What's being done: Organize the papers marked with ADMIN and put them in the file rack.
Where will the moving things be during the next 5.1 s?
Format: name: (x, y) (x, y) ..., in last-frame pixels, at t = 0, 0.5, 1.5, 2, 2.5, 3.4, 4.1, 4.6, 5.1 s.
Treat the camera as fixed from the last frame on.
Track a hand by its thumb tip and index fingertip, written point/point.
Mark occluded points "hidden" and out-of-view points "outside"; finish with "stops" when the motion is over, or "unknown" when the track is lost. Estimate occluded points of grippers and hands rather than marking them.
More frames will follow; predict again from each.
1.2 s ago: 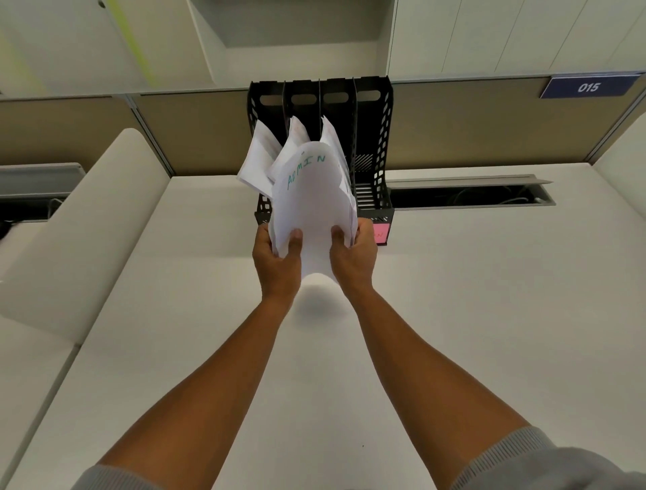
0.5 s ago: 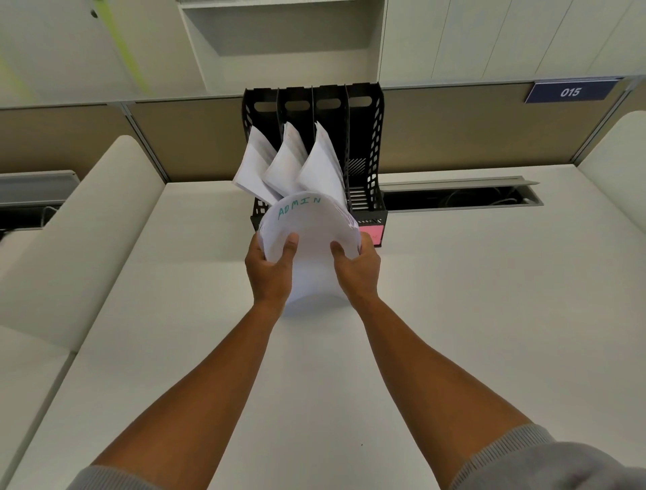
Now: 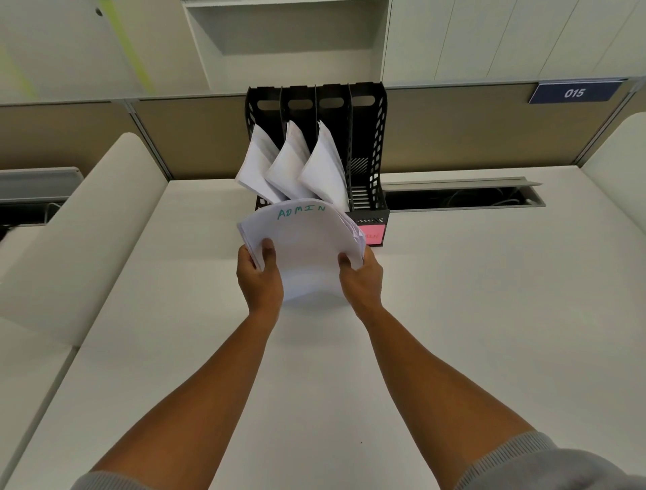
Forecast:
stack of white papers marked ADMIN: (305, 248) (304, 246) (310, 254) (307, 251) (307, 248) (309, 226) (386, 123) (389, 109) (375, 123)
left hand: (267, 240)/(263, 242) (248, 202)/(252, 214) (285, 251)/(274, 245) (286, 256)/(277, 252) (285, 253)/(279, 253) (275, 245)/(266, 246) (320, 278)/(312, 265) (327, 280)/(320, 266) (331, 279)/(323, 263)
right hand: (340, 254)/(350, 241) (329, 228)/(332, 225) (339, 246)/(345, 239) (336, 254)/(342, 243) (337, 251)/(343, 239) (346, 235)/(343, 233) (404, 162)/(402, 142) (404, 155)/(408, 137) (389, 150)/(390, 132)

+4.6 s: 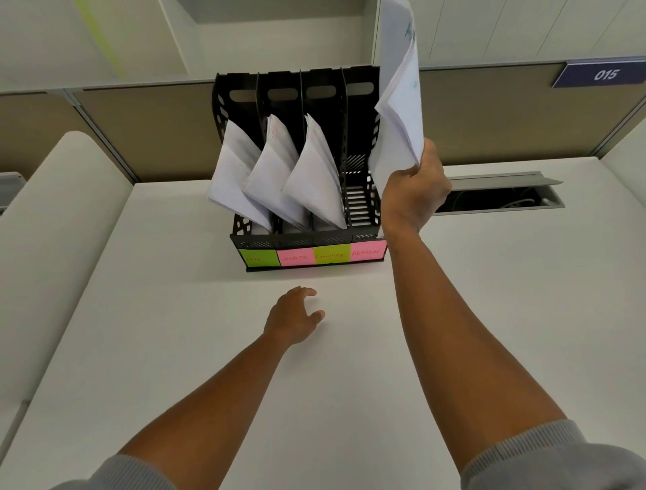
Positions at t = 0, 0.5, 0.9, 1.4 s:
stack of white papers marked ADMIN: (398, 109) (378, 125) (364, 134) (351, 160)
left hand: (322, 309)/(313, 291) (326, 306)/(317, 285) (324, 299)/(319, 281) (324, 296)/(319, 278)
right hand: (416, 169)/(421, 144) (396, 160)/(397, 136) (383, 172)/(387, 143) (361, 200)/(365, 183)

